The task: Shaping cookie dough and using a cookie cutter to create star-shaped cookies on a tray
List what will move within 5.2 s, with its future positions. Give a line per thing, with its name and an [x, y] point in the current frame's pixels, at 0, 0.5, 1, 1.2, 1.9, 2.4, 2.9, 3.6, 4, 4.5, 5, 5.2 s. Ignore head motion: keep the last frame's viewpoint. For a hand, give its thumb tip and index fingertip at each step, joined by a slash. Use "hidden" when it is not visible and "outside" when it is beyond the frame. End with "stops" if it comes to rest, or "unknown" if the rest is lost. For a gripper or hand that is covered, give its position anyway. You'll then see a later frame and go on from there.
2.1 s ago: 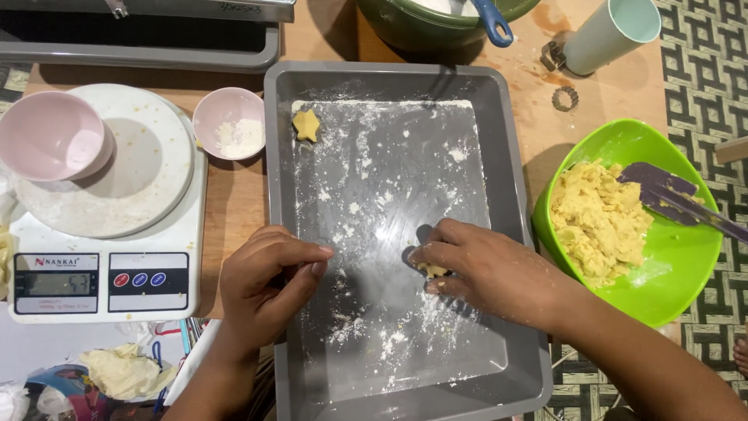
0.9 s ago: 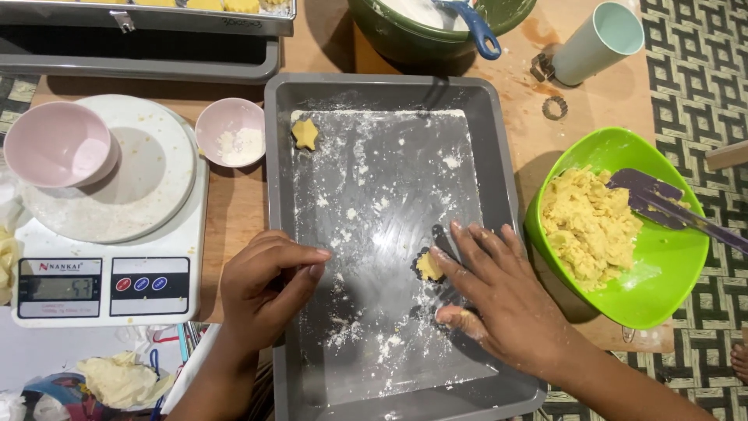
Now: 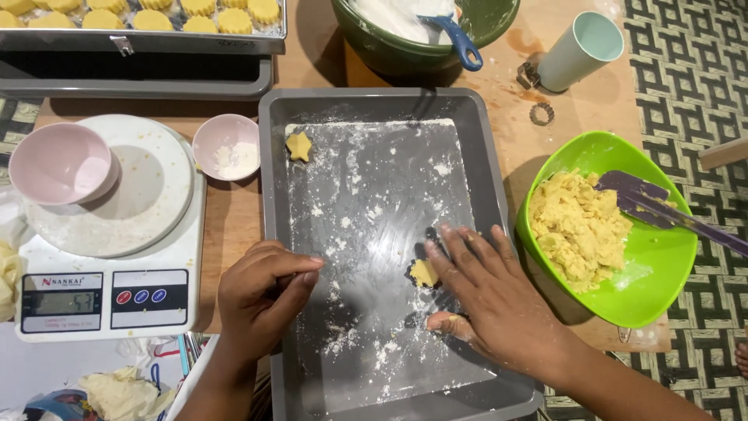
star cookie cutter filled with dough: [423, 272] [423, 272] [423, 272] [423, 272] [423, 272] [423, 272] [423, 272] [423, 272] [423, 272] [423, 272] [436, 259] [442, 252]
right hand: [427, 322]/[424, 251] [416, 330]/[423, 255] [421, 336]/[406, 272] [421, 334]/[407, 269] [433, 300]/[403, 266] [428, 335]/[414, 268] [439, 333]/[423, 268] [440, 334]/[429, 264] [444, 335]/[433, 262] [449, 322]/[438, 251] [422, 292]/[402, 252] [425, 306]/[402, 262]

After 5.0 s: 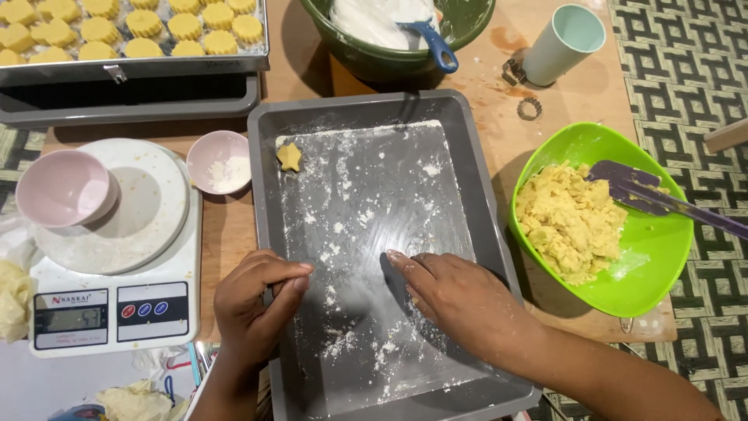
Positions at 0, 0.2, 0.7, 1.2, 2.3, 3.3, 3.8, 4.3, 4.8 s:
star cookie cutter filled with dough: [424, 260] [429, 254] [443, 237] [419, 199] [429, 240] [427, 237] [418, 221] [423, 229] [425, 225]
left hand: [305, 276]/[309, 271] [310, 277]/[315, 270] [363, 265]/[372, 233] [412, 194]/[429, 191] [412, 241]/[435, 169] [406, 241]/[434, 172] [401, 217]/[413, 158] [410, 223]/[416, 168] [410, 216]/[415, 167]
right hand: [412, 297]/[391, 258] [416, 310]/[391, 268] [441, 256]/[439, 186] [410, 222]/[427, 161] [430, 265]/[404, 208] [419, 244]/[413, 226] [446, 227]/[411, 191] [408, 248]/[410, 218] [418, 239]/[412, 212]

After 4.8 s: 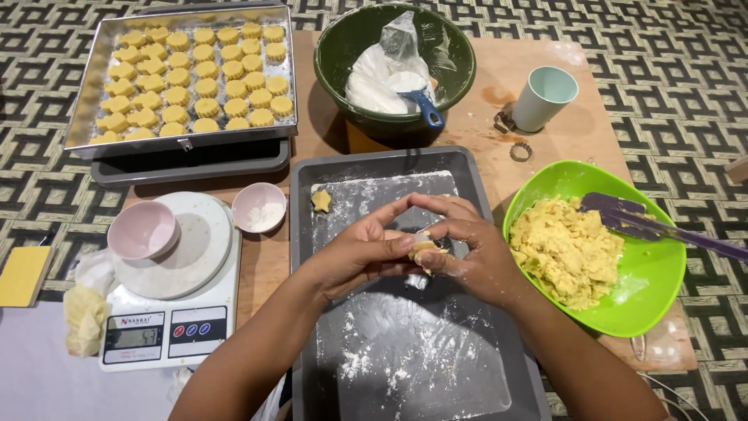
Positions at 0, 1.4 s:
star cookie cutter filled with dough: [424, 249] [405, 243]
left hand: [410, 241]/[417, 203] [388, 230]/[405, 183]
right hand: [417, 260]/[413, 239] [424, 243]/[419, 228]

